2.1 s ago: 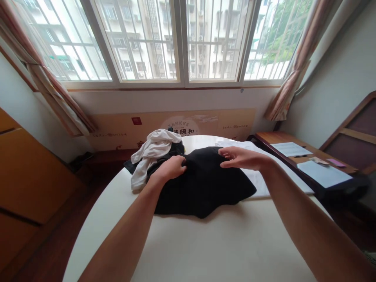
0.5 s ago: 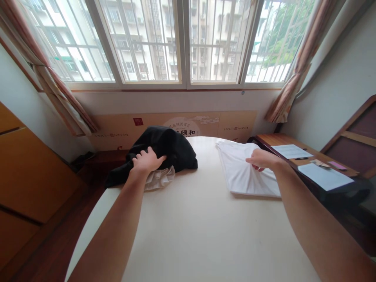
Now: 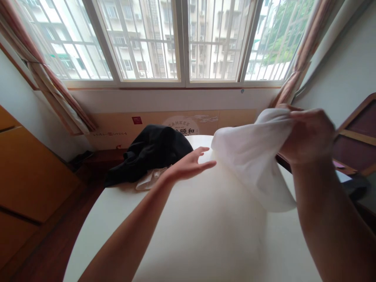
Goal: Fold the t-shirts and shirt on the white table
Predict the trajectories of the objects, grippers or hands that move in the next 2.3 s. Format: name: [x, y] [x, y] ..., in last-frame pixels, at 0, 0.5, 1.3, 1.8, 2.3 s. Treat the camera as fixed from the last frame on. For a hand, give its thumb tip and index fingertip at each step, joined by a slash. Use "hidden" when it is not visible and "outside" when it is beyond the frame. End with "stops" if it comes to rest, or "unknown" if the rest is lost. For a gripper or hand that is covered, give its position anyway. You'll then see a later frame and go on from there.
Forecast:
white t-shirt: [253, 155] [233, 173] [201, 186] [201, 202] [204, 179]
left hand: [216, 163]/[211, 150] [204, 141]/[198, 151] [207, 172]/[201, 177] [203, 176]/[196, 177] [190, 155]/[185, 165]
right hand: [288, 110]/[289, 123] [256, 124]/[256, 131] [224, 142]/[229, 156] [216, 174]/[217, 161] [254, 122]/[254, 130]

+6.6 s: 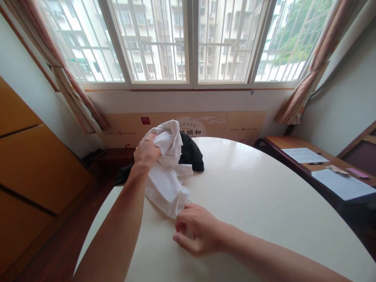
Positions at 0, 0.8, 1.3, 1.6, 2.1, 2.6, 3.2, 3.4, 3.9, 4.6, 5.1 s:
white t-shirt: [166, 166] [162, 158] [162, 162] [161, 174] stops
left hand: [159, 150]/[158, 140] [179, 204]/[183, 163] [149, 207]/[156, 211] [207, 241]/[212, 241] [224, 239]/[220, 206] [224, 253]/[218, 203] [227, 258]/[220, 202] [227, 259]/[220, 203] [228, 257]/[220, 204] [224, 256]/[219, 204] [225, 255]/[220, 207]
right hand: [174, 243]/[180, 237] [167, 278]/[181, 272] outside/[195, 276] [228, 214]/[232, 225] [228, 237]/[218, 201] [231, 259]/[218, 202] [229, 257]/[217, 202] [229, 258]/[216, 203] [229, 257]/[216, 204] [229, 258]/[216, 204] [229, 250]/[215, 208]

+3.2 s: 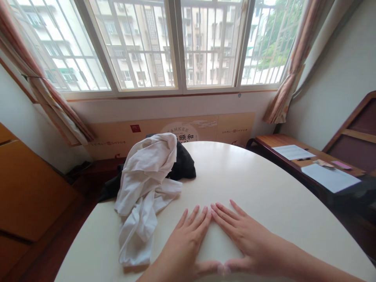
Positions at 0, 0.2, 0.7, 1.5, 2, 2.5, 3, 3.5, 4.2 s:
white t-shirt: [146, 188] [146, 188] [146, 188] [146, 188] [146, 188] [146, 188] [153, 184] [200, 241] [203, 230]
left hand: [223, 277]/[213, 212] [223, 278]/[214, 213] [224, 276]/[213, 214] [219, 274]/[212, 214] [220, 274]/[213, 217] [185, 200]/[188, 188] [168, 152]/[165, 152] [194, 168]/[184, 184] [174, 171]/[166, 179]
right hand: [225, 276]/[210, 212] [224, 276]/[209, 214] [224, 276]/[209, 215] [224, 277]/[208, 215] [225, 267]/[208, 219] [231, 213]/[247, 225] [234, 202]/[231, 187] [243, 189]/[233, 202] [257, 175]/[256, 180]

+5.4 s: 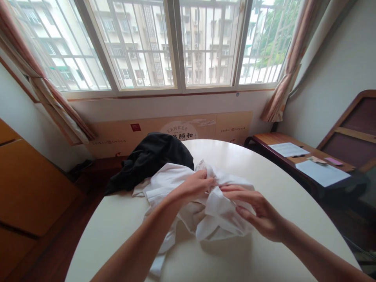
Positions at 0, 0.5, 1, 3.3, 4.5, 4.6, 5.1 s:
white t-shirt: [203, 205] [185, 206] [219, 208] [201, 188] [207, 193] stops
left hand: [218, 186]/[214, 189] [270, 280]/[238, 269] [171, 166]/[168, 172] [162, 171]/[154, 173] [183, 159]/[183, 170] [174, 155]/[173, 165] [157, 161]/[157, 167]
right hand: [238, 208]/[223, 201] [228, 220]/[215, 198] [283, 172]/[267, 169] [271, 159]/[280, 152] [226, 210]/[224, 189] [224, 211]/[215, 188] [262, 165]/[257, 163]

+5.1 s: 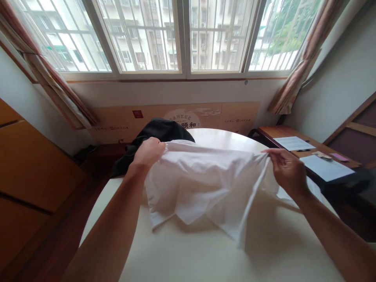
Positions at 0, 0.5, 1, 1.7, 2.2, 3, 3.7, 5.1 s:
black t-shirt: [156, 132] [156, 132] [156, 132] [158, 140] [160, 140] [157, 140] [140, 145] [140, 145]
white t-shirt: [211, 182] [218, 184] [228, 207] [226, 215] [226, 215] [227, 220] [223, 224] [215, 216]
left hand: [162, 146]/[162, 152] [190, 153]/[191, 151] [170, 142]/[176, 135] [144, 154]/[144, 146] [173, 136]/[156, 125] [172, 156]/[171, 139] [185, 179]/[187, 176] [173, 158]/[173, 159]
right hand: [271, 154]/[266, 152] [232, 208]/[229, 207] outside [242, 180]/[248, 192] [240, 186]/[235, 185] [239, 195]/[235, 196] [248, 197]/[248, 192] [233, 165]/[240, 169]

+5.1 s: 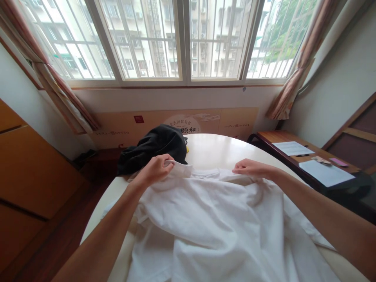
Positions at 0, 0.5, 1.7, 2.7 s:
white t-shirt: [214, 223] [211, 206] [206, 205] [205, 197]
left hand: [173, 163]/[173, 165] [181, 135]/[179, 133] [233, 235]/[240, 209] [170, 135]/[163, 137]
right hand: [232, 171]/[239, 175] [231, 133]/[232, 131] unknown

